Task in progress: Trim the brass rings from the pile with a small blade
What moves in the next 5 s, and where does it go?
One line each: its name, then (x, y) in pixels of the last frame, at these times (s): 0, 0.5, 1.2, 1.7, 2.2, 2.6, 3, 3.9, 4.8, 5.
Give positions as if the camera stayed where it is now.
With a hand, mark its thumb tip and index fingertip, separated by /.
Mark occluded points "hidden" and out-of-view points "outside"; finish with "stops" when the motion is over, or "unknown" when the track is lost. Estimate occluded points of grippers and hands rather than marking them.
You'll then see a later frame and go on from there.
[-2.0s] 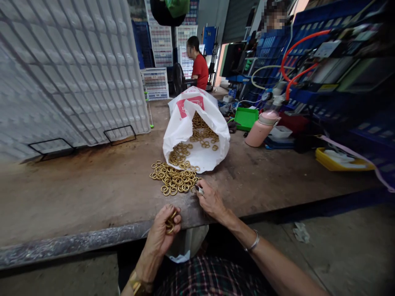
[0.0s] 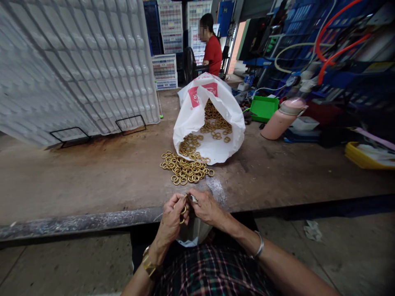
small blade with white wrapped handle: (193, 198) (193, 196) (214, 171) (200, 187) (195, 190) (195, 191) (193, 193) (188, 202) stops
handful of brass rings: (183, 215) (184, 218) (181, 214) (180, 213) (177, 210) (173, 207) (172, 207) (171, 207) hidden hidden
brass ring: hidden hidden hidden (193, 194) (189, 204) (184, 199) (183, 199) (181, 201) hidden hidden
right hand: (192, 201)/(188, 201) (197, 202)/(192, 198) (214, 175)/(213, 172) (193, 194)/(194, 192) (189, 204)/(189, 198) (186, 193)/(188, 203) (185, 196)/(188, 203) (191, 205)/(186, 205) (200, 201)/(192, 198) (199, 202)/(191, 198)

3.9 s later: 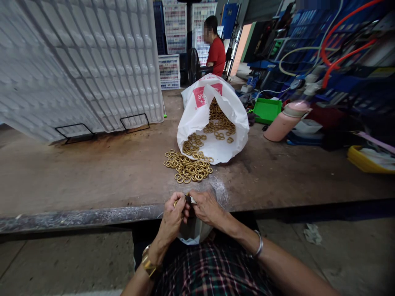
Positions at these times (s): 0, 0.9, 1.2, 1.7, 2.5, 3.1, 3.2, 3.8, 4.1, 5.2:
small blade with white wrapped handle: (191, 200) (194, 198) (193, 198) (195, 196) (197, 197) (197, 195) (196, 196) (197, 196) (196, 197) (194, 191)
pile of brass rings: (189, 167) (189, 167) (189, 167) (189, 167) (193, 169) (197, 173) (196, 174) (192, 173) stops
right hand: (195, 203)/(189, 203) (203, 199)/(195, 196) (202, 201)/(194, 196) (204, 200)/(193, 194) (204, 202)/(194, 196) (202, 198)/(194, 194) (202, 197)/(194, 193) (202, 197)/(194, 193) (202, 198)/(194, 194) (185, 192)/(188, 202)

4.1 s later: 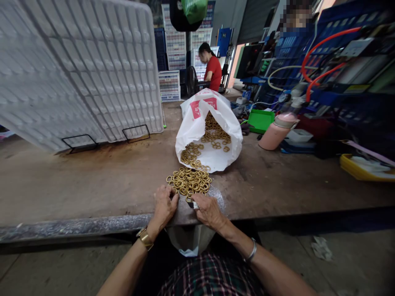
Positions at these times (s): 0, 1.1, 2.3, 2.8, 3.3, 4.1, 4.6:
small blade with white wrapped handle: (193, 205) (190, 199) (184, 211) (181, 206) (174, 201) (185, 195) (184, 201)
brass ring: hidden (180, 206) (178, 208) (177, 215) (161, 212) hidden hidden
brass ring: hidden (175, 196) (175, 196) (175, 196) (176, 199) (176, 204) (174, 208)
left hand: (176, 194)/(175, 195) (182, 207)/(184, 209) (177, 207)/(178, 214) (176, 216)/(177, 225) (161, 213)/(161, 208) (172, 208)/(172, 205) (175, 207)/(175, 212)
right hand: (199, 206)/(191, 202) (182, 200)/(185, 209) (186, 213)/(181, 215) (187, 212)/(181, 207) (180, 202)/(177, 196) (177, 201)/(176, 201) (175, 204)/(178, 210)

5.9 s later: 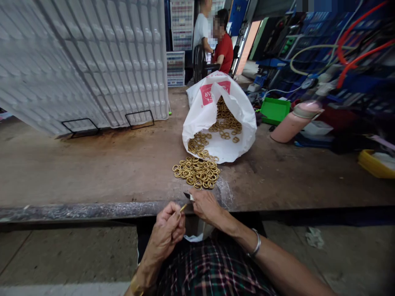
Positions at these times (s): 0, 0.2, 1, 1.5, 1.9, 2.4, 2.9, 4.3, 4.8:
small blade with white wrapped handle: (190, 197) (201, 189) (203, 184) (197, 188) (194, 190) (197, 188) (190, 200) (172, 169) (185, 173)
brass ring: hidden (197, 188) (195, 186) (187, 198) (185, 196) (187, 198) (184, 199) hidden hidden
left hand: (181, 208)/(178, 216) (174, 201)/(176, 207) (184, 193)/(183, 197) (185, 202)/(185, 193) (187, 197)/(188, 202) (186, 197)/(187, 204) (184, 196)/(185, 205) unknown
right hand: (196, 201)/(191, 200) (204, 193)/(199, 188) (198, 183)/(197, 188) (189, 194)/(188, 193) (186, 192)/(190, 199) (191, 191)/(188, 197) (194, 204)/(188, 204) (178, 173)/(177, 167) (183, 179)/(175, 177)

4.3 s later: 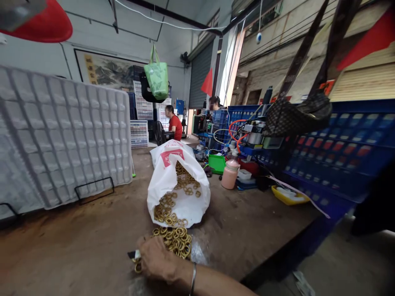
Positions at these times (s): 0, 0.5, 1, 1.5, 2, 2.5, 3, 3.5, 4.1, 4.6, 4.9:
small blade with white wrapped handle: (135, 255) (151, 258) (154, 274) (159, 282) (167, 276) outside (156, 268) (153, 252) (158, 256) (158, 260) (164, 258)
brass ring: (138, 267) (142, 279) outside outside outside outside outside hidden hidden hidden hidden
brass ring: hidden hidden hidden hidden hidden hidden hidden hidden (148, 273) (150, 263) (152, 265)
right hand: (143, 261)/(141, 250) (149, 272)/(138, 270) (148, 285)/(145, 292) (150, 291)/outside (158, 282)/outside outside (163, 270)/(157, 266) (156, 254)/(156, 254) (161, 261)/(153, 257) (158, 266)/(154, 267) (159, 261)/(158, 269)

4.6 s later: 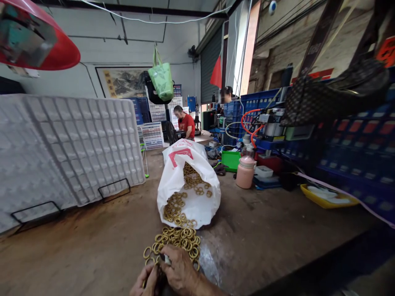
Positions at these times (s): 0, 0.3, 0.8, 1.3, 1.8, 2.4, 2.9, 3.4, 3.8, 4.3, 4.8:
small blade with white wrapped handle: (165, 259) (171, 257) (174, 263) (173, 263) (173, 270) (168, 281) (162, 270) (162, 271) (162, 274) (160, 278) (164, 272)
brass ring: (158, 261) (159, 263) (161, 268) (163, 273) (162, 278) (157, 284) (150, 290) hidden hidden hidden hidden
brass ring: hidden hidden hidden hidden hidden hidden hidden (150, 282) (149, 285) (149, 290) (152, 292)
right hand: (165, 264)/(162, 265) (166, 260)/(165, 268) (169, 263)/(167, 270) (165, 268)/(165, 276) (169, 274)/(163, 277) (174, 283)/(168, 283) (171, 275)/(166, 273) (152, 276)/outside (153, 275)/(155, 283) (151, 279)/(153, 289) (155, 274)/(158, 288)

